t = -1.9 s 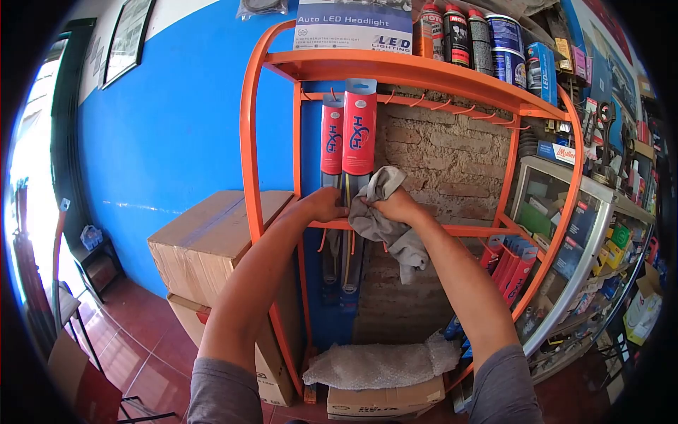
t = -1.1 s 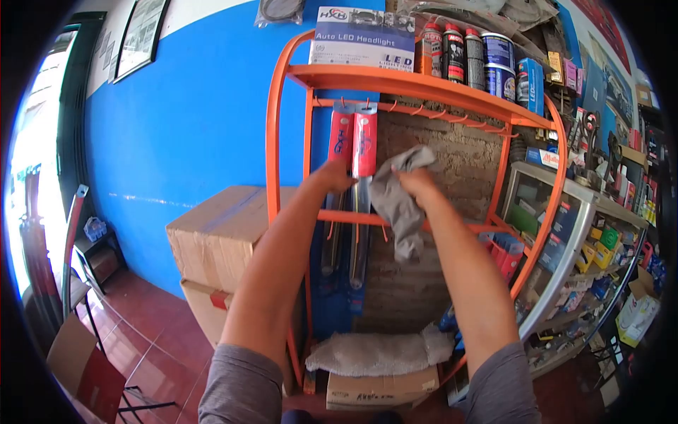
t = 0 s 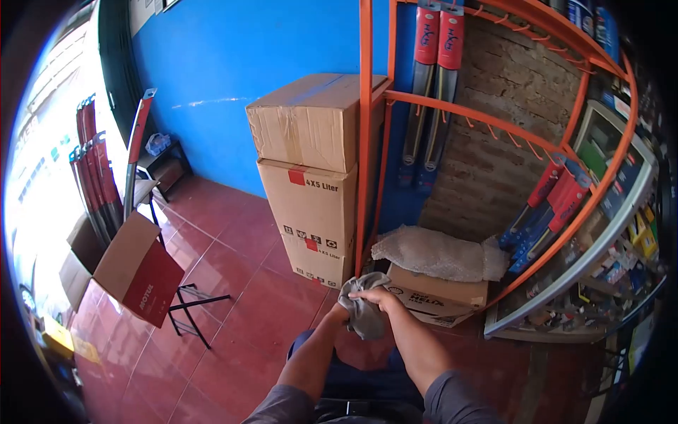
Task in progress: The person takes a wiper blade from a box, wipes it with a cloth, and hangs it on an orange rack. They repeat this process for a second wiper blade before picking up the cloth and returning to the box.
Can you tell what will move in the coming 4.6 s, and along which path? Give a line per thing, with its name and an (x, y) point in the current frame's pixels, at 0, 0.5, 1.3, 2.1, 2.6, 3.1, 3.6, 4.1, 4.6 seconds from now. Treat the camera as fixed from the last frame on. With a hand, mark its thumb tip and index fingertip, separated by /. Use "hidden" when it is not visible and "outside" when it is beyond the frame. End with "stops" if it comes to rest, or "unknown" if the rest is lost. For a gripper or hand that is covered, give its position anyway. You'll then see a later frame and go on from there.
gray cloth: (364, 307) (292, 320) hidden (28, 233) (40, 206) (93, 259) (99, 293) (65, 235) hidden
red and blue packaged wiper blade: (131, 172) (131, 172) (131, 172) (131, 172) (131, 172) (131, 175) (160, 209) (72, 95) hidden
left hand: (368, 297)/(372, 293) (296, 326)/(292, 323) unknown
right hand: (348, 296)/(355, 292) (255, 311)/(273, 317) unknown

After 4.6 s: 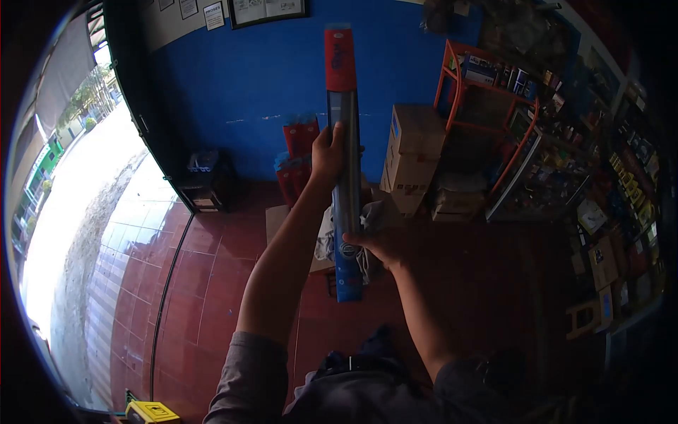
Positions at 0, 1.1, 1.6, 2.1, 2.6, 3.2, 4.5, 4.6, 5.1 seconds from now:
gray cloth: (371, 228) (356, 230) (427, 172) (339, 258) (355, 252) (418, 144) (326, 227) (319, 230) (314, 235)
red and blue packaged wiper blade: (344, 164) (376, 202) (377, 250) (333, 202) (350, 194) (375, 214) (290, 177) (291, 179) (280, 198)
left hand: (338, 120)/(350, 131) (352, 225)/(362, 213) (355, 279)/(360, 251) (323, 207)/(322, 191) (331, 208)/(337, 196) (362, 247)/(361, 231) (296, 196)/(262, 203) (298, 194)/(260, 197) (293, 191)/(269, 198)
right hand: (351, 233)/(361, 214) (356, 235)/(371, 209) (438, 142)/(451, 142) (341, 261)/(348, 246) (351, 239)/(363, 216) (445, 112)/(428, 105) (331, 192)/(317, 196) (323, 195)/(313, 199) (306, 228)/(309, 223)

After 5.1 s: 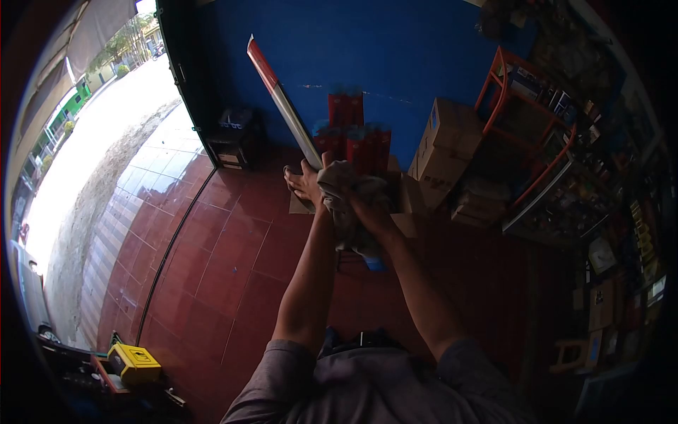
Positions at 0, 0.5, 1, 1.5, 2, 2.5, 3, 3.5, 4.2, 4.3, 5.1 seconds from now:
gray cloth: (347, 201) (360, 264) (410, 246) (488, 235) (530, 236) (546, 188) (546, 163) (520, 175) (521, 167) (529, 157) (527, 136)
red and blue packaged wiper blade: (316, 161) (317, 144) (383, 151) (458, 190) (505, 200) (526, 161) (518, 142) (497, 151) (504, 134) (515, 125) (519, 99)
left hand: (333, 155)/(306, 159) (342, 150)/(327, 153) (396, 173)/(378, 174) (468, 205)/(464, 203) (524, 213)/(519, 205) (540, 165)/(534, 166) (536, 147)/(531, 147) (513, 161)/(509, 163) (517, 152)/(512, 150) (529, 143)/(525, 136) (526, 117)/(523, 112)
right hand: (342, 193)/(344, 189) (368, 252)/(365, 244) (428, 214)/(425, 218) (485, 205)/(485, 198) (526, 220)/(533, 215) (542, 173)/(546, 166) (541, 151)/(543, 142) (517, 163)/(518, 156) (521, 155)/(524, 147) (532, 145)/(536, 136) (532, 124)/(533, 118)

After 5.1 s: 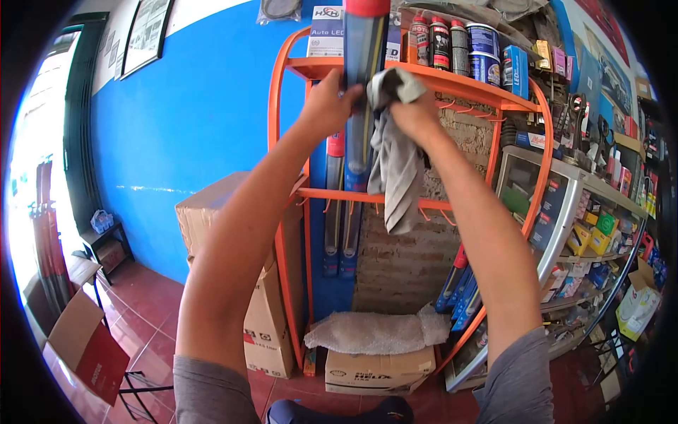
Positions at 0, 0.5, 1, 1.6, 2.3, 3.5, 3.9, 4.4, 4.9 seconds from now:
gray cloth: (395, 154) (384, 189) (385, 200) (381, 201) (381, 198) (307, 401) (326, 420) outside hidden
red and blue packaged wiper blade: (362, 85) (356, 124) (351, 171) (351, 174) (353, 175) (349, 205) stops
left hand: (358, 87)/(348, 84) (359, 127)/(344, 120) (355, 180)/(344, 170) (346, 172)/(342, 165) (354, 170)/(340, 162) (297, 389)/(306, 385) (317, 417)/(325, 420) outside unknown
right hand: (391, 99)/(382, 78) (380, 146)/(372, 130) (371, 171)/(369, 166) (358, 163)/(363, 161) (368, 162)/(374, 160) (321, 403)/(301, 383) (315, 419)/(320, 402) outside unknown

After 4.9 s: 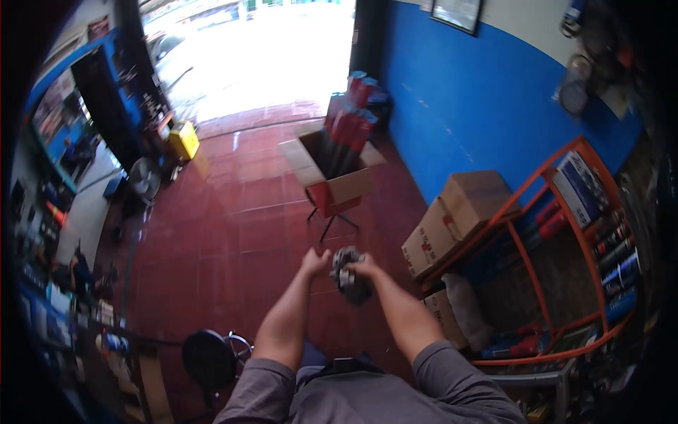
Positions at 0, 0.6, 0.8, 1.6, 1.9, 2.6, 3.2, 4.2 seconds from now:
gray cloth: (350, 273) (246, 183) (243, 177) (272, 111) (288, 111) (330, 126) stops
red and blue packaged wiper blade: hidden hidden hidden hidden hidden (359, 121) (359, 121) (344, 101)
left hand: (331, 251)/(316, 252) (209, 186)/(208, 194) (209, 174)/(208, 185) (255, 106)/(254, 117) (273, 101)/(272, 110) (324, 108)/(325, 114) (336, 106)/(332, 110) (354, 75)/(360, 70)
right hand: (343, 268)/(357, 258) (235, 176)/(249, 166) (233, 167)/(243, 161) (268, 105)/(280, 105) (284, 104)/(304, 105) (329, 116)/(344, 125) (325, 116)/(336, 128) (327, 119)/(334, 129)

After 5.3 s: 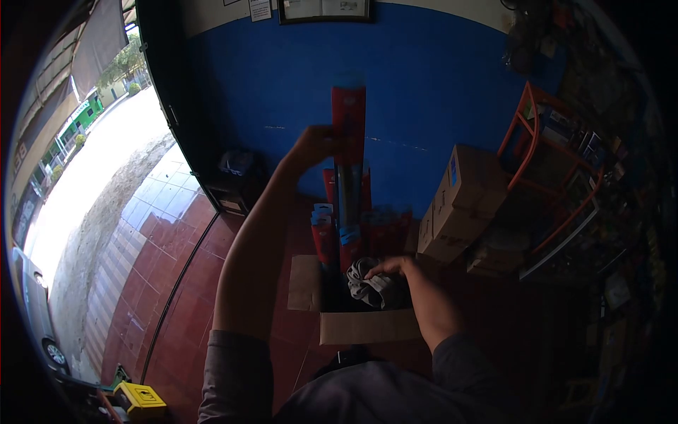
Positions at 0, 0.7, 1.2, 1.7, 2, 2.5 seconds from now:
gray cloth: (370, 283) (368, 292) (346, 397) (420, 413) outside (561, 345)
red and blue packaged wiper blade: (349, 196) (303, 75) (350, 276) (443, 343) (470, 358) (473, 376)
left hand: (349, 143)/(344, 138) (317, 39)/(313, 53) (335, 268)/(349, 260) (431, 383)/(442, 368) (470, 394)/(474, 373) (486, 418)/(489, 389)
right hand: (367, 279)/(372, 277) (365, 287)/(370, 278) (344, 413)/(357, 394) (415, 415)/(437, 406) outside (560, 345)/(579, 335)

